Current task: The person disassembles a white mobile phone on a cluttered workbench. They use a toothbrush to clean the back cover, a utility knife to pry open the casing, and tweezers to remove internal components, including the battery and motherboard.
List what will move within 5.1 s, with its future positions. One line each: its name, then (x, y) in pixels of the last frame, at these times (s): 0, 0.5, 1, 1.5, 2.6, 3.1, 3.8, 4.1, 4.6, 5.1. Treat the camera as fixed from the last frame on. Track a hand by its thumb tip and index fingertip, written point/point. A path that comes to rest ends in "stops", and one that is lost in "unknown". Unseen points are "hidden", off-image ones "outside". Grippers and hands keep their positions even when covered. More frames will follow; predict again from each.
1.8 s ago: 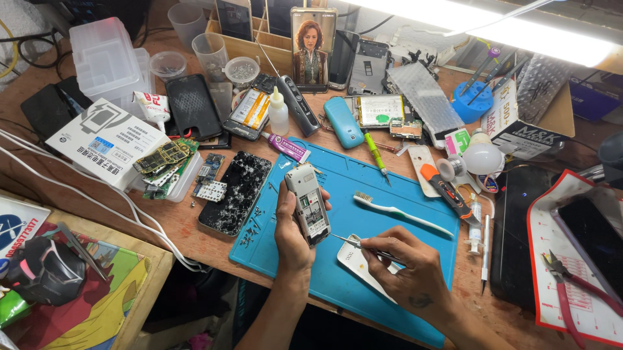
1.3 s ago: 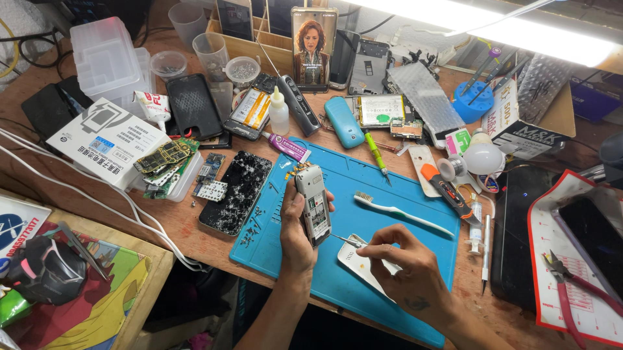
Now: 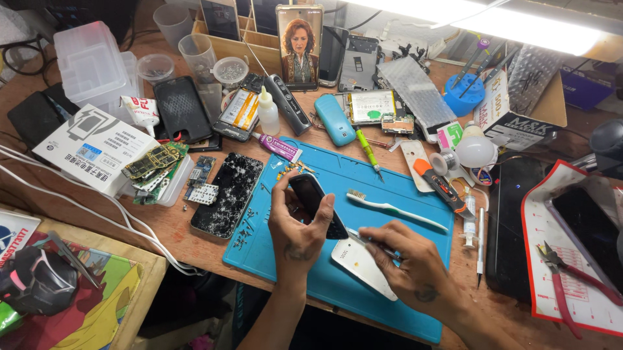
white mobile phone body: (317, 206) (282, 211) (204, 261) (174, 277) (306, 271) (317, 273) (315, 265) (318, 260) (362, 204) (359, 207)
precision screwdriver with red cap: (378, 247) (371, 226) (354, 218) (274, 223) (393, 257) (387, 270) (401, 225) (393, 222) (397, 220) (402, 217)
white phone back cover: (365, 268) (365, 268) (372, 257) (377, 254) stops
left hand: (332, 195)/(301, 172) (259, 201)/(268, 167) (166, 262)/(183, 202) (128, 280)/(146, 216) (289, 262)/(322, 225) (303, 271)/(332, 228) (292, 249)/(323, 211) (295, 245)/(324, 206) (359, 188)/(346, 158) (358, 188)/(343, 165)
right hand: (366, 248)/(360, 230) (370, 232)/(371, 219) (346, 226)/(348, 217) (274, 232)/(283, 224) (384, 261)/(388, 241) (381, 275)/(387, 256) (403, 233)/(400, 217) (401, 230)/(405, 222) (378, 249)/(369, 219) (379, 248)/(370, 229)

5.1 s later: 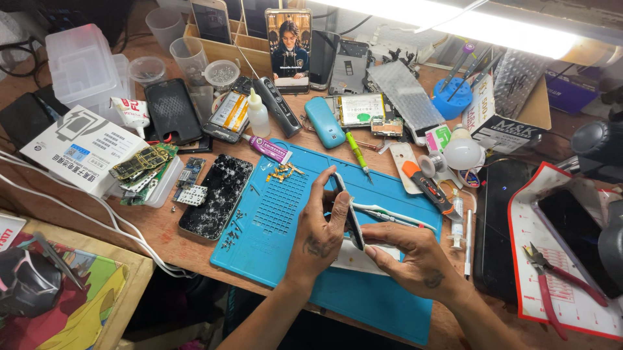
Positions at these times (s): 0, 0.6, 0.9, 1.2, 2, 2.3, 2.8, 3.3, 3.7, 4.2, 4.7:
white mobile phone body: (349, 211) (332, 205) (331, 204) (336, 208) (343, 217) (342, 217) (345, 218) (350, 222) (348, 219) stops
orange and black utility knife: (429, 189) (429, 187) (429, 187) (437, 180) (443, 237) (440, 239) (441, 235) (431, 221) (437, 248) (435, 249) (429, 225)
left hand: (347, 192)/(333, 169) (348, 201)/(327, 178) (350, 208)/(321, 174) (359, 217)/(337, 175) (364, 231)/(350, 183) (365, 230)/(350, 183) (364, 230)/(351, 184) (369, 238)/(358, 186) (368, 236)/(353, 184) (367, 235)/(352, 184) (372, 237)/(351, 182)
right hand: (369, 251)/(360, 233) (426, 204)/(439, 181) (429, 206)/(443, 186) (439, 201)/(451, 181) (404, 225)/(413, 216) (400, 230)/(401, 218) (401, 224)/(398, 216) (408, 220)/(394, 216) (387, 235)/(392, 220) (386, 232)/(392, 216) (400, 221)/(390, 216)

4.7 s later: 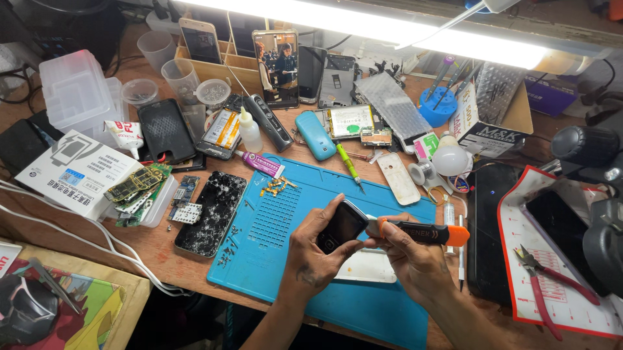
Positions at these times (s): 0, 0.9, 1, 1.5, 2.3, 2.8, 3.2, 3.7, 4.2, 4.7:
white mobile phone body: (341, 227) (341, 228) (341, 226) (338, 226) (344, 229) (329, 250) (317, 269) (316, 260) stops
orange and black utility knife: (421, 232) (412, 230) (412, 229) (413, 245) (417, 245) (397, 296) (386, 303) (388, 308) (389, 295) (388, 278)
left hand: (366, 247)/(343, 193) (354, 236)/(341, 191) (355, 244)/(339, 194) (356, 241)/(337, 193) (356, 235)/(339, 192) (329, 248)/(321, 220) (312, 267)/(307, 235) (323, 268)/(303, 253) (321, 258)/(304, 256) (317, 258)/(303, 257)
right hand: (393, 229)/(383, 225) (388, 224)/(376, 223) (388, 224)/(376, 221) (374, 235)/(376, 227) (371, 234)/(374, 224) (343, 276)/(353, 259) (333, 289)/(337, 272) (338, 284)/(348, 270) (338, 284)/(345, 268) (344, 283)/(344, 266)

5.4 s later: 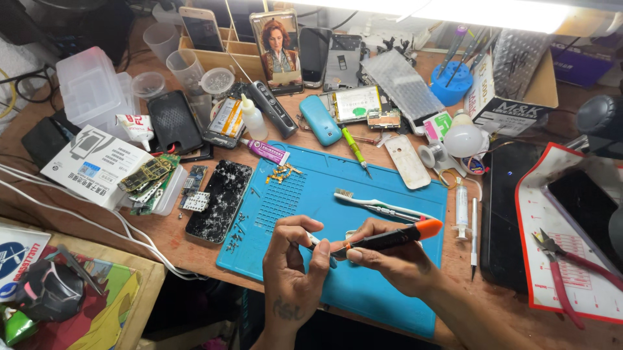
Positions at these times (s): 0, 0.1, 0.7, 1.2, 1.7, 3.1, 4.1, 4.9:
white mobile phone body: (321, 249) (320, 247) (320, 246) (321, 247) (313, 242) (311, 242) (308, 236) (305, 236)
orange and black utility knife: (389, 238) (390, 239) (393, 255) (392, 273) (388, 263) (384, 259) (383, 274) (357, 308)
left hand: (326, 245)/(309, 246) (324, 243)/(307, 244) (324, 235)/(308, 240) (321, 235)/(303, 242) (307, 229)/(294, 232) (307, 227)/(290, 233) (301, 219)/(283, 229) (300, 220)/(282, 233)
right hand: (355, 253)/(354, 243) (353, 254)/(352, 245) (349, 257)/(353, 251) (339, 261)/(346, 251) (343, 261)/(343, 251) (342, 262)/(345, 254) (342, 265)/(347, 258) (340, 281)/(337, 265)

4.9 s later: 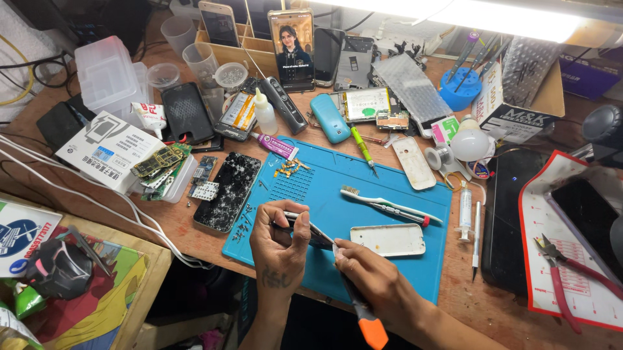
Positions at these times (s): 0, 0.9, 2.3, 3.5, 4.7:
white mobile phone body: (311, 230) (307, 234) (328, 235) (368, 230) (365, 233)
orange and black utility knife: (358, 302) (387, 266) (415, 196) stops
black phone front frame with screen and keypad: hidden hidden hidden (321, 253) (294, 250)
left hand: (307, 214)/(288, 226) (304, 219)/(285, 226) (344, 253)/(335, 239) (347, 271)/(330, 229) (305, 239)/(309, 239)
right hand: (342, 277)/(340, 261) (341, 262)/(345, 254) (391, 226)/(397, 186) (363, 263)/(361, 214) (383, 215)/(361, 206)

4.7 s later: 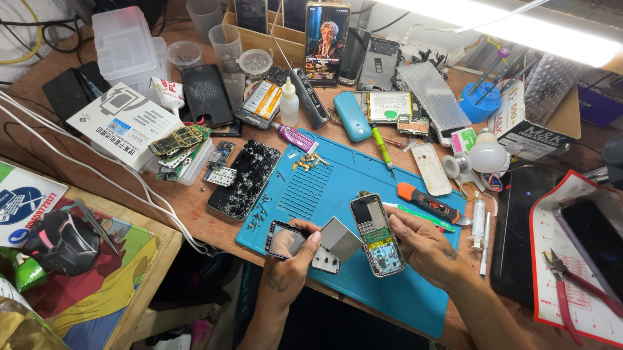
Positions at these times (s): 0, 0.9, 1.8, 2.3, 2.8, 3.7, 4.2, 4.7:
white mobile phone body: (377, 234) (372, 232) (372, 232) (372, 232) (372, 232) (372, 239) (367, 261) (360, 251)
black phone front frame with screen and keypad: (304, 245) (325, 247) (405, 278) outside hidden hidden hidden hidden
left hand: (317, 235)/(320, 235) (343, 237)/(347, 235) (388, 304)/(391, 278) (341, 258)/(344, 252) (333, 243)/(331, 226) (349, 243)/(358, 218) (343, 224)/(352, 234) (346, 232)/(350, 225)
right hand: (395, 218)/(371, 207) (367, 253)/(352, 231) (416, 314)/(412, 295) outside (479, 332)/(473, 323) (386, 250)/(387, 215) (376, 257)/(364, 243) (369, 248)/(364, 236)

